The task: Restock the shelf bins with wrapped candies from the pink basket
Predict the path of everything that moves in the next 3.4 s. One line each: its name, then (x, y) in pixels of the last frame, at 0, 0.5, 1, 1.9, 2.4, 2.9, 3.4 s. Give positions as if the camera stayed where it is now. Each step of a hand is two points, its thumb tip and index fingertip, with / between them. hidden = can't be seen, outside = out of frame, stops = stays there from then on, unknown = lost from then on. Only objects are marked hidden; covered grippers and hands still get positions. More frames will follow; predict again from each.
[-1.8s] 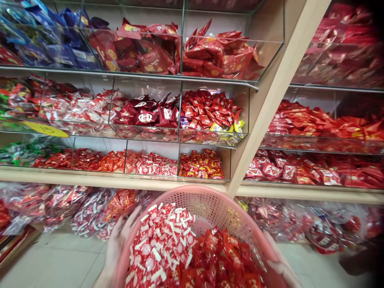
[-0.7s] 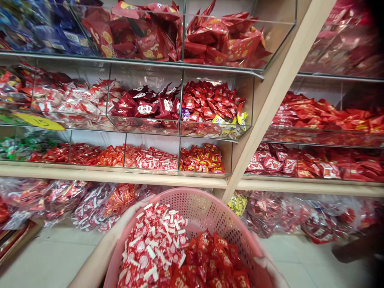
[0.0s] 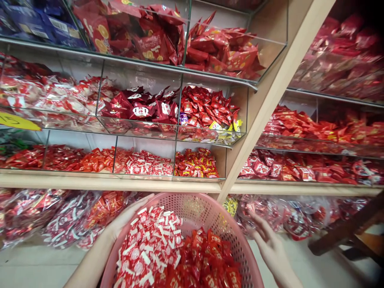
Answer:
handful of red-and-yellow candies: hidden hidden hidden (204, 157) (190, 207) (188, 215) (186, 222)
left hand: (150, 200)/(157, 194) (144, 204)/(151, 196) (144, 202)/(151, 196) (141, 203)/(149, 196) stops
right hand: (250, 226)/(248, 212) (190, 164)/(202, 154) (188, 161)/(197, 153) (198, 161)/(199, 159) (187, 216)/(183, 210) unknown

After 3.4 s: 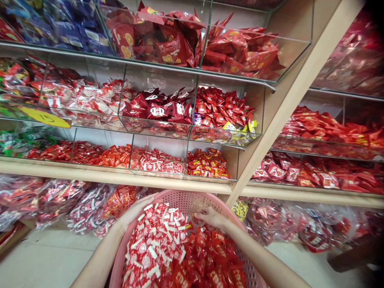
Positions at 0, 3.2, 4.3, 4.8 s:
right hand: (195, 215)/(198, 220) (196, 209)/(197, 215) (192, 213)/(197, 211) (187, 220)/(188, 217)

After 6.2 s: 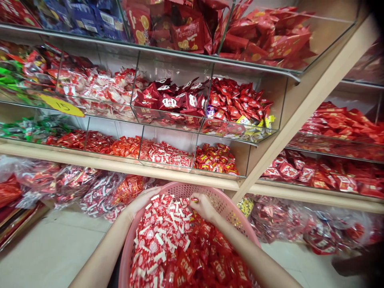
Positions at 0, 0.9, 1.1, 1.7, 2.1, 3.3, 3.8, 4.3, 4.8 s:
right hand: (191, 202)/(189, 205) (190, 210)/(193, 209) (187, 214)/(189, 210) (171, 213)/(174, 212) (189, 190)/(190, 198) (187, 211)/(186, 205) (186, 213)/(187, 209) (185, 208)/(186, 206) (186, 205)/(189, 204)

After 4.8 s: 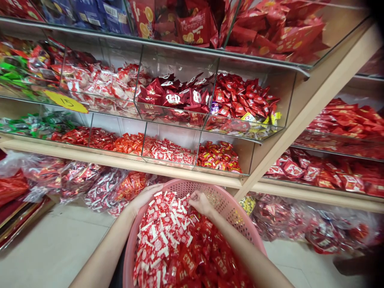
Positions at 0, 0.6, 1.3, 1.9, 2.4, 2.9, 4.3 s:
pink plastic basket of candies: (195, 244) (195, 244) (194, 245) (195, 237) (196, 238) (197, 236) (194, 239)
handful of red-and-yellow candies: hidden hidden hidden hidden hidden (217, 142) (212, 202)
right hand: (189, 201)/(191, 201) (180, 199)/(183, 200) (165, 210)/(165, 200) (206, 154)/(211, 143) (198, 154)/(205, 146) (210, 139)/(213, 140) (211, 197)/(215, 196)

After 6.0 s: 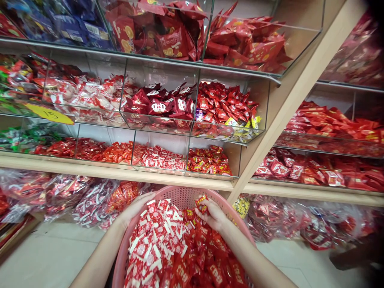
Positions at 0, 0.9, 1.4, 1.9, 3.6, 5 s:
pink plastic basket of candies: (187, 249) (186, 250) (186, 250) (186, 251) (186, 262) (183, 255)
handful of red-and-yellow candies: (202, 205) (202, 212) (200, 214) hidden hidden hidden
right hand: (199, 203)/(202, 199) (200, 202)/(201, 202) (202, 204)/(204, 203) (203, 204)/(204, 202) (256, 254)/(257, 241) (192, 224)/(200, 221)

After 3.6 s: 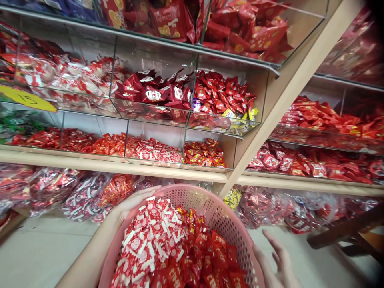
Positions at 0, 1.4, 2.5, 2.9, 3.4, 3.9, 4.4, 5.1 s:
pink plastic basket of candies: (181, 248) (178, 242) (183, 234) (183, 234) (184, 232) (181, 236) (177, 241) (178, 244)
handful of red-and-yellow candies: hidden hidden hidden hidden (212, 142) (205, 174) (195, 195) (197, 191)
right hand: (247, 237)/(248, 226) (187, 214)/(195, 211) (193, 154)/(204, 148) (194, 154)/(202, 149) (207, 140)/(207, 138) (203, 161)/(201, 160) (190, 194)/(191, 191) (190, 192)/(189, 189)

